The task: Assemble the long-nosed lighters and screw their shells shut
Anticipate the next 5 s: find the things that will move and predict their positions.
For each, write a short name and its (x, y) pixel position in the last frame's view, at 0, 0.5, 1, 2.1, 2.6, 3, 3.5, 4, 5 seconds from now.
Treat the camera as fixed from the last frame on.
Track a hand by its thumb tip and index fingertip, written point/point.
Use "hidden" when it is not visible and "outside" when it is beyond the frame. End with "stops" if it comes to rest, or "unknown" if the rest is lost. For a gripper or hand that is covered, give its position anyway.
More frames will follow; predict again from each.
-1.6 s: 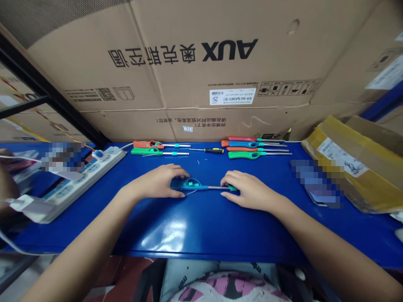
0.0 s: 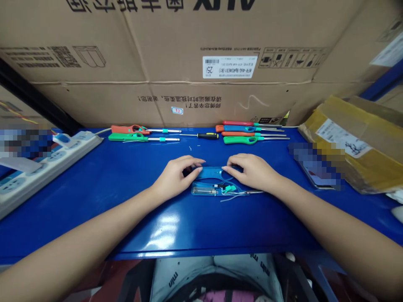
blue lighter shell half (cover): (211, 173) (214, 171) (214, 171) (214, 171) (215, 170) (214, 164) stops
blue lighter shell half (base): (215, 192) (217, 193) (217, 195) (218, 192) (220, 200) stops
clear gas tank: (205, 191) (204, 191) (205, 194) (208, 175) (207, 181) (207, 181) (207, 181) (206, 177) (202, 172)
teal trigger piece: (230, 188) (228, 187) hidden (225, 169) (222, 164) (222, 164) (222, 164) (220, 164) (225, 167)
metal nozzle tube with wires and igniter: (257, 192) hidden hidden (253, 175) (276, 183) (262, 154) (243, 176) (243, 176) (261, 171)
left hand: (201, 169)/(206, 163) (206, 197)/(209, 187) (209, 197)/(208, 192) (209, 199)/(206, 189) (203, 174)/(205, 171) (198, 167)/(200, 164) (201, 169)/(202, 167) (206, 175)/(203, 177) (201, 171)/(207, 167)
right hand: (224, 168)/(229, 171) (228, 187)/(228, 188) (223, 189)/(221, 186) (240, 177)/(244, 174) (248, 167)/(251, 165) (246, 156)/(246, 155) (230, 161)/(226, 157) (223, 166)/(222, 165) (259, 174)/(258, 173)

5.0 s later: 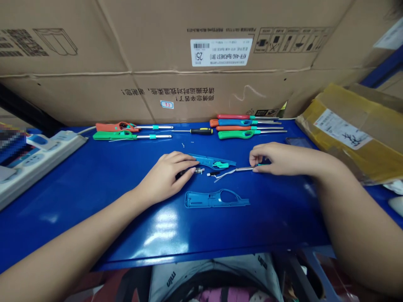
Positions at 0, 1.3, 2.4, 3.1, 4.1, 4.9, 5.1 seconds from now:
teal trigger piece: (220, 164) (221, 158) (208, 149) (205, 173) (221, 165) (228, 178) (227, 181)
metal nozzle tube with wires and igniter: (258, 167) (249, 171) (253, 173) (259, 170) (245, 170) (265, 190) (265, 193)
left hand: (195, 170)/(201, 165) (216, 162)/(217, 157) (212, 155)/(205, 153) (207, 179)/(211, 164) (204, 172)/(204, 171) (213, 178)/(214, 177) (213, 177)/(214, 176)
right hand: (256, 170)/(255, 169) (250, 174)/(257, 175) (248, 179)/(243, 173) (217, 174)/(216, 177) (222, 167)/(221, 169) (229, 188)/(226, 179) (226, 188)/(225, 184)

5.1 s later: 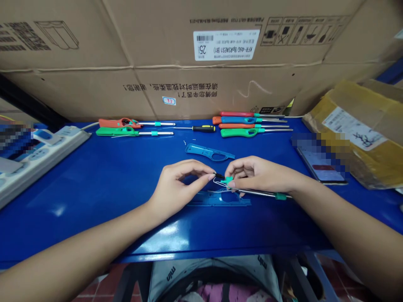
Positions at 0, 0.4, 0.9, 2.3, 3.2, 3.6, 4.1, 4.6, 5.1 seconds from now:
teal trigger piece: (229, 180) (226, 181) (225, 184) (228, 197) (231, 195) (231, 194) (229, 193) (224, 187) (225, 188)
metal nozzle tube with wires and igniter: (268, 194) (269, 196) (267, 197) hidden hidden hidden hidden (254, 185) (254, 186)
left hand: (214, 176)/(215, 175) (215, 178)/(217, 175) (216, 185)/(218, 184) (213, 209)/(214, 193) (216, 208)/(223, 194) (217, 207)/(223, 193) (217, 207)/(222, 192) (211, 198)/(216, 187) (208, 197)/(225, 179)
right hand: (227, 188)/(226, 183) (225, 188)/(224, 183) (224, 191)/(221, 189) (222, 190)/(228, 199) (223, 186)/(228, 185) (234, 194)/(239, 200) (234, 196)/(238, 198) (237, 191)/(236, 192) (237, 189)/(236, 192)

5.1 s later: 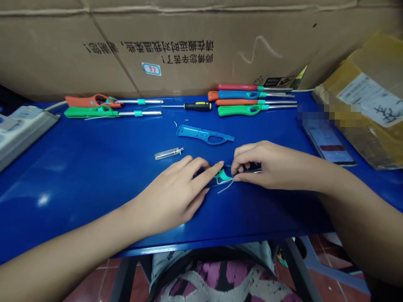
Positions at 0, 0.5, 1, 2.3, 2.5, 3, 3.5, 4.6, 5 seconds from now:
blue lighter shell half (base): (214, 180) (217, 175) (216, 173) (208, 169) stops
teal trigger piece: (223, 175) (223, 180) (222, 176) (216, 166) stops
metal nozzle tube with wires and igniter: (256, 171) (250, 174) (249, 174) (240, 164) (240, 164) (241, 162) (239, 162) (259, 161) (239, 163)
left hand: (205, 187)/(224, 166) (215, 186)/(223, 169) (214, 180)/(218, 175) (208, 175)/(215, 161) (207, 175)/(215, 160) (206, 172)/(213, 158) (205, 172)/(215, 160) stops
right hand: (238, 177)/(236, 180) (233, 180)/(228, 172) (230, 178)/(227, 178) (241, 165)/(244, 163) (239, 167)/(245, 165) (242, 162)/(244, 166) (240, 163)/(235, 164) (243, 161)/(246, 171) (242, 160)/(243, 169)

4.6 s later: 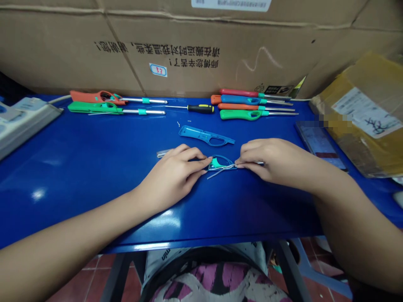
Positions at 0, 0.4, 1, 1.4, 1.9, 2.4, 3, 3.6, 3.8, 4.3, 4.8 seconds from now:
blue lighter shell half (base): (208, 168) (208, 168) (208, 168) (208, 169) (210, 173) (207, 176) (210, 173) stops
metal nozzle tube with wires and igniter: (258, 164) (239, 164) (239, 166) (236, 167) (251, 168) (248, 166) (247, 167) (249, 168) stops
left hand: (205, 169)/(215, 162) (205, 170)/(216, 162) (206, 171)/(217, 163) (206, 172)/(216, 164) (208, 178)/(218, 167) (217, 189)/(218, 167) (213, 179)/(215, 168) (211, 180)/(216, 177) stops
right hand: (243, 163)/(245, 173) (242, 162)/(242, 170) (240, 167)/(240, 170) (233, 168)/(235, 166) (232, 172)/(231, 167) (233, 174)/(234, 175) (229, 173)/(231, 172) (232, 172)/(232, 174) (236, 172)/(233, 176) (239, 171)/(233, 176) (236, 171)/(227, 172)

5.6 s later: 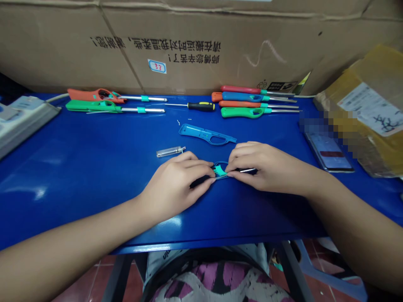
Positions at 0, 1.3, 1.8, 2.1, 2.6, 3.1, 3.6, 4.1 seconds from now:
clear gas tank: (171, 152) (170, 152) (187, 145) (201, 156) (204, 164) (198, 157) (201, 172) (203, 174)
teal trigger piece: (220, 170) (224, 168) (229, 165) (222, 166) (223, 165) (223, 164) (220, 167) hidden
metal nozzle tube with wires and igniter: (249, 170) (284, 158) (286, 159) (288, 158) stops
left hand: (213, 180)/(218, 179) (180, 150)/(177, 138) (190, 148)/(189, 145) (205, 158)/(209, 155) (212, 161)/(216, 144) (206, 163)/(213, 149) (207, 174)/(219, 165) (209, 177)/(223, 166)
right hand: (231, 174)/(228, 180) (221, 161)/(221, 156) (223, 171)/(224, 171) (224, 166)/(225, 169) (225, 161)/(220, 160) (227, 178)/(228, 178) (225, 167)/(222, 170) (223, 167)/(223, 172)

